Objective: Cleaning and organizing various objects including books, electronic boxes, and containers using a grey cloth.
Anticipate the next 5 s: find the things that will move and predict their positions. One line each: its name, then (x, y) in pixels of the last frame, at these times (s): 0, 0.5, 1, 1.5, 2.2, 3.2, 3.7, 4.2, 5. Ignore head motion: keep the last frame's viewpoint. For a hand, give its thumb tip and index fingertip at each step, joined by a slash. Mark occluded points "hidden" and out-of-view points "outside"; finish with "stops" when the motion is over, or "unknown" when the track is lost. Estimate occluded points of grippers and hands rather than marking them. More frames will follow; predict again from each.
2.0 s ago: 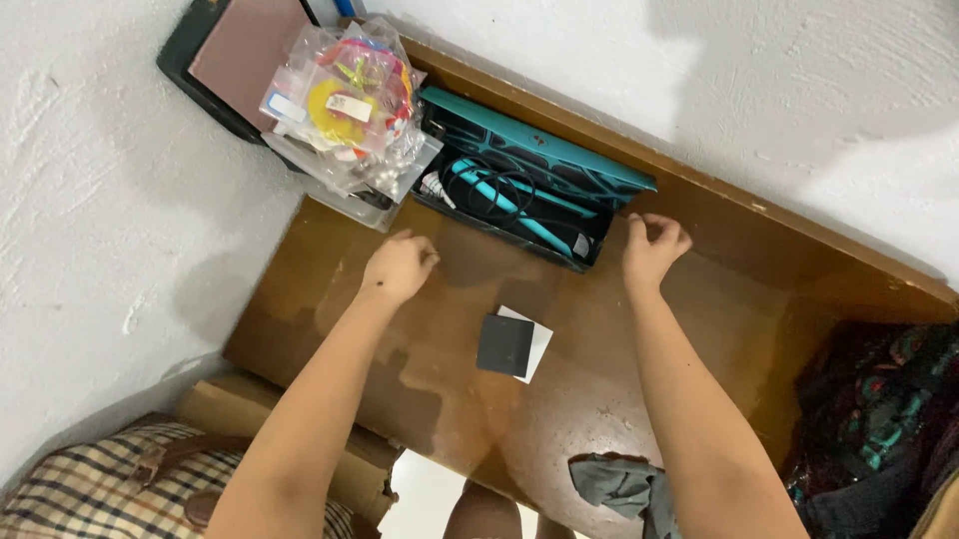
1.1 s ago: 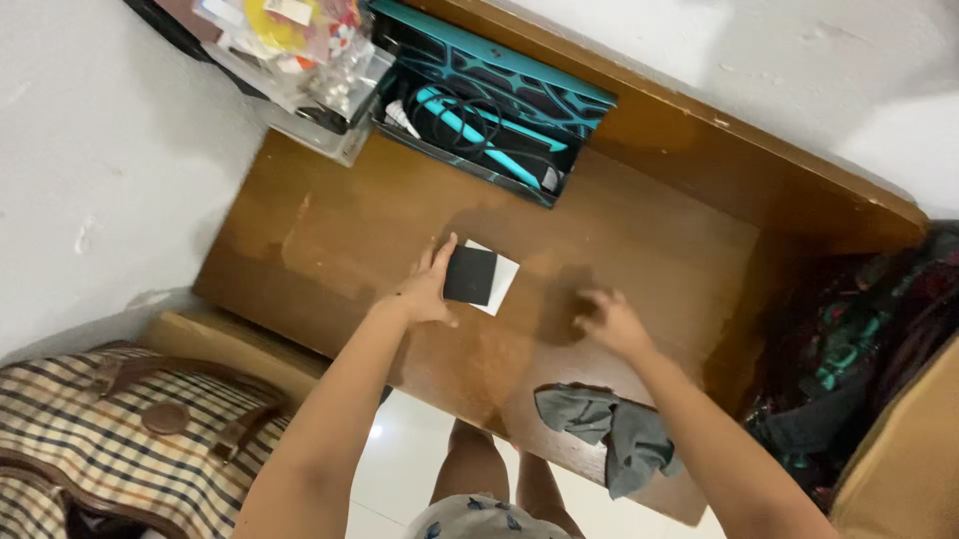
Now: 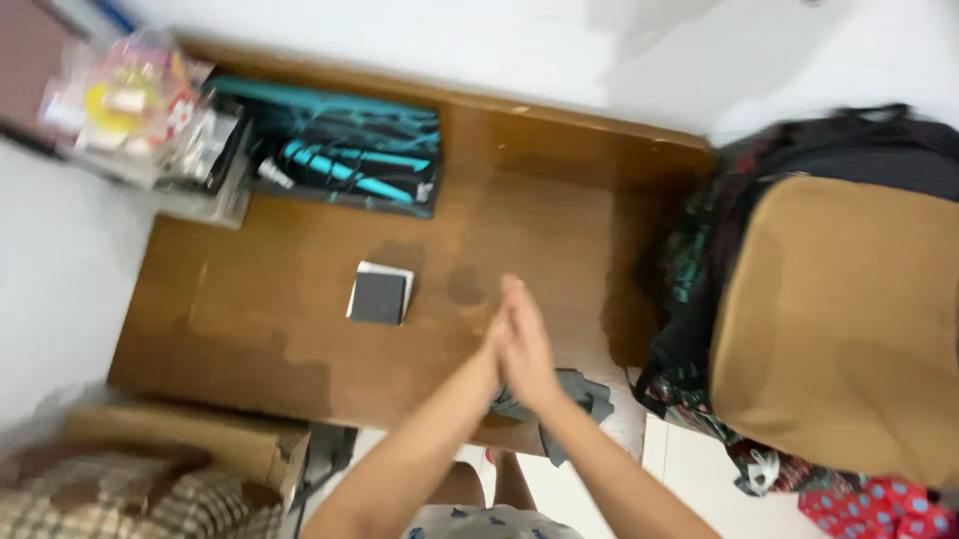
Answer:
left hand: (511, 296)/(516, 283) (821, 440)/(845, 465) outside outside outside outside outside outside outside
right hand: (509, 324)/(524, 287) (850, 451)/(894, 416) outside outside outside outside outside outside outside

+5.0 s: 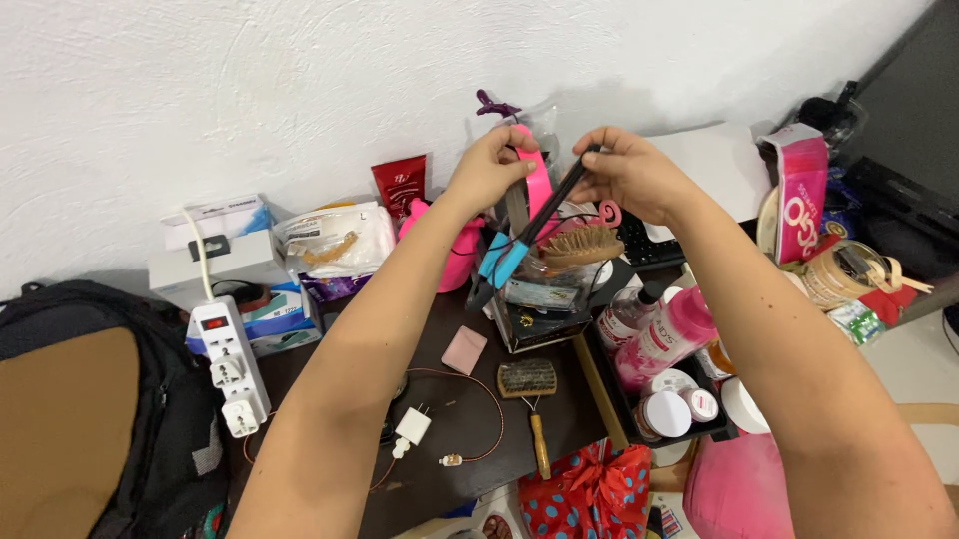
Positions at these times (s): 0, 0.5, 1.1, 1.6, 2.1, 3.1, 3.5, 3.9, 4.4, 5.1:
black and blue straightening comb: (530, 232) (526, 239) (473, 240) (474, 250) (466, 240) (248, 238) outside outside outside outside
pink headphones: (529, 172) (522, 180) (522, 180) (517, 226) (514, 225) (485, 255) (485, 255) hidden hidden hidden
left hand: (534, 166)/(530, 148) (456, 250)/(453, 251) (427, 260)/(430, 229) (432, 264)/(439, 229) (426, 257)/(427, 228) (230, 284)/(192, 246) outside outside outside outside
right hand: (589, 150)/(581, 146) (582, 161)/(575, 155) (554, 149)/(550, 135) (494, 202)/(468, 204) (495, 201)/(490, 206) (456, 183)/(464, 174) (148, 351)/(160, 324) outside outside outside

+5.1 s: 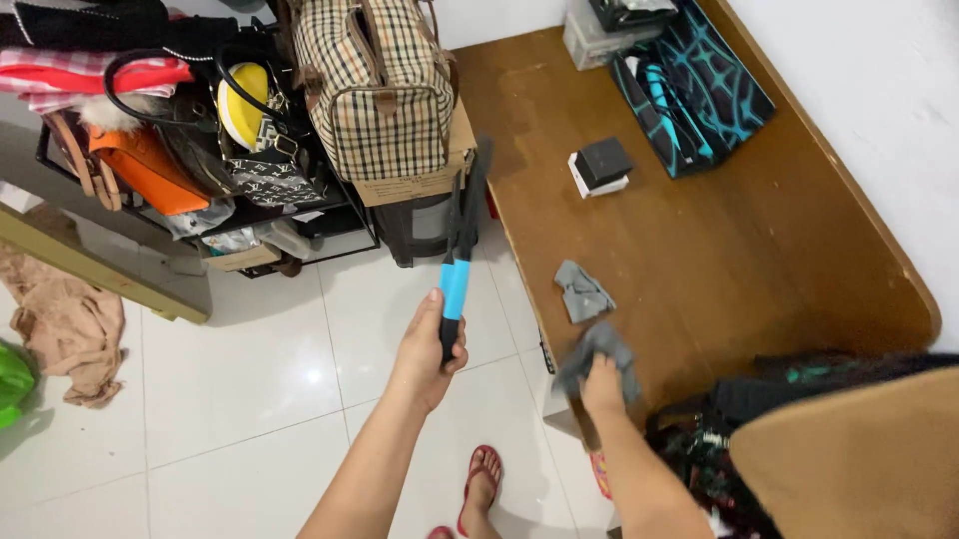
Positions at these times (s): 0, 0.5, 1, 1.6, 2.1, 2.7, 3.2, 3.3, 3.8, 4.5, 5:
black and blue straightening comb: (460, 258) (549, 279) (547, 380) (400, 425) (385, 361) (482, 320) (476, 325) (452, 368) (414, 406) (455, 374) (460, 420)
grey cloth: (598, 359) (533, 297) (562, 305) (495, 423) (632, 468) (461, 394) (455, 382) (508, 382) (733, 441) (501, 410) (469, 427)
left hand: (431, 295)/(459, 292) (538, 332)/(506, 271) (505, 408)/(505, 347) (378, 397)/(359, 359) (344, 348)/(335, 315) (428, 354)/(462, 355) (421, 369)/(413, 353) (411, 392)/(400, 371) (361, 447)/(370, 408) (397, 428)/(433, 329) (383, 416)/(428, 364)
right hand: (579, 379)/(596, 352) (556, 305)/(536, 281) (562, 322)/(565, 305) (501, 438)/(527, 407) (642, 494)/(660, 503) (433, 394)/(466, 367) (449, 372)/(457, 352) (506, 366)/(504, 342) (810, 461)/(787, 414) (450, 416)/(505, 382) (424, 437)/(459, 396)

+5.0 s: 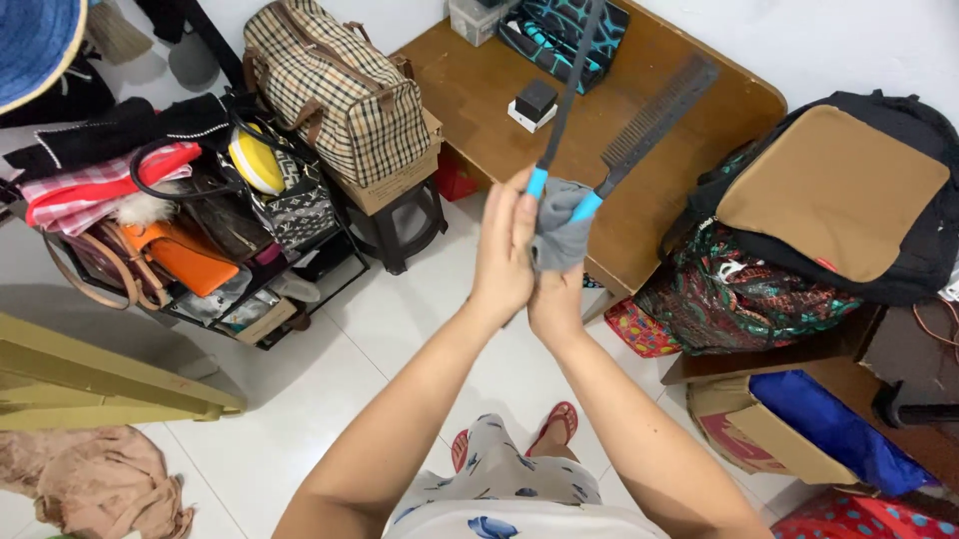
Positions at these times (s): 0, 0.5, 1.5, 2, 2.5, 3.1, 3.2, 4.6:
black and blue straightening comb: (572, 172) (564, 187) (498, 191) (510, 199) (516, 194) (577, 243) (577, 240) (513, 119)
grey cloth: (560, 225) (567, 243) (512, 301) (557, 286) (632, 242) (610, 244) (618, 238) (599, 234)
left hand: (527, 198)/(531, 166) (551, 236)/(537, 198) (471, 212)/(487, 215) (490, 221)/(498, 211) (512, 232)/(503, 222) (564, 267)/(558, 230) (566, 266)/(560, 229) (526, 112)/(520, 126)
right hand: (539, 241)/(544, 211) (552, 232)/(548, 218) (517, 275)/(513, 247) (569, 284)/(561, 271) (652, 222)/(639, 221) (628, 219)/(620, 211) (646, 211)/(630, 207) (616, 186)/(627, 183)

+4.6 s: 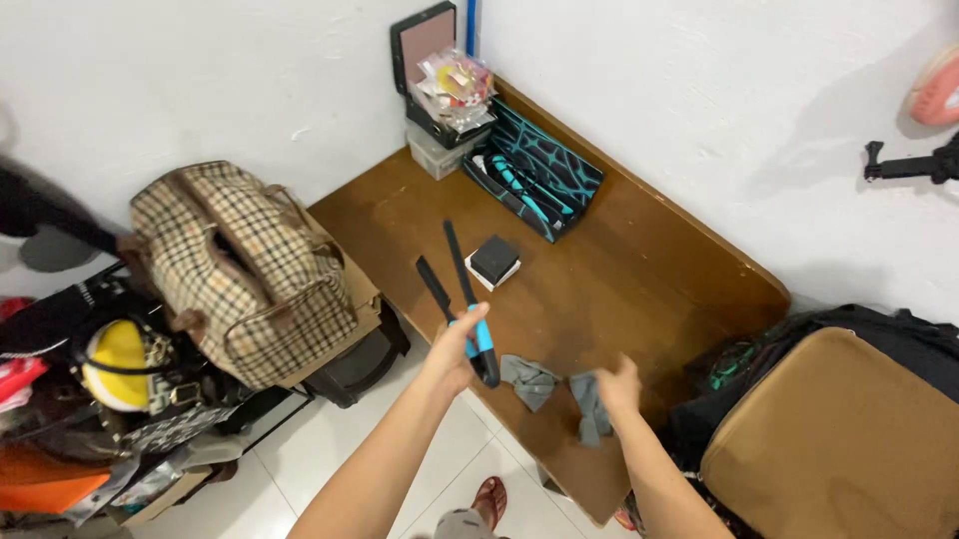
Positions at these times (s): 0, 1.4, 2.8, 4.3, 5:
black and blue straightening comb: (465, 311) (532, 216) hidden hidden hidden
left hand: (480, 307)/(473, 317) (427, 230)/(434, 236) (638, 332)/(649, 311) unknown
right hand: (596, 369)/(611, 359) (541, 241)/(552, 218) (744, 521)/outside unknown

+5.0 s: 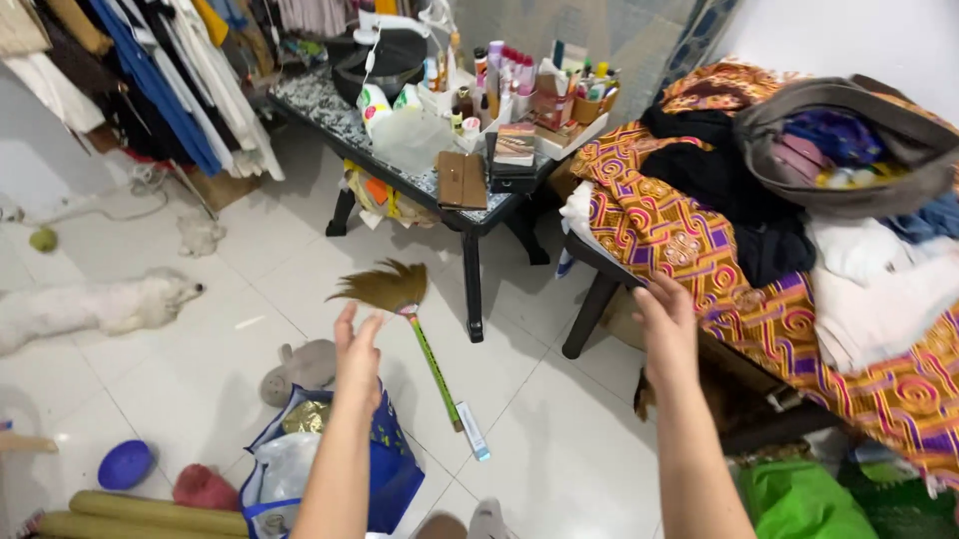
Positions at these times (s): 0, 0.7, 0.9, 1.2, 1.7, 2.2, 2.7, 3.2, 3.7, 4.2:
translucent plastic container: (408, 139) (408, 139) (408, 139) (408, 139) (403, 320) (397, 304) (380, 291) (333, 294) (147, 403) outside
stack of books (Our Daily Bread on black case): (514, 154) (514, 154) (514, 154) (514, 154) (514, 154) (514, 154) (501, 313) (477, 320) (380, 385) outside
left hand: (375, 323)/(353, 311) (361, 374)/(335, 366) (365, 392)/(332, 392) (371, 425)/(354, 428) (401, 407)/(371, 446) (383, 399)/(377, 415) (350, 410)/(357, 419) (295, 422)/(324, 418) outside outside
right hand: (634, 299)/(650, 280) (576, 328)/(570, 329) (554, 333)/(555, 318) (539, 340)/(537, 335) (493, 442)/(489, 435) (508, 416)/(502, 408) (542, 382)/(564, 384) (534, 389)/(526, 403) (441, 422)/(427, 432) outside

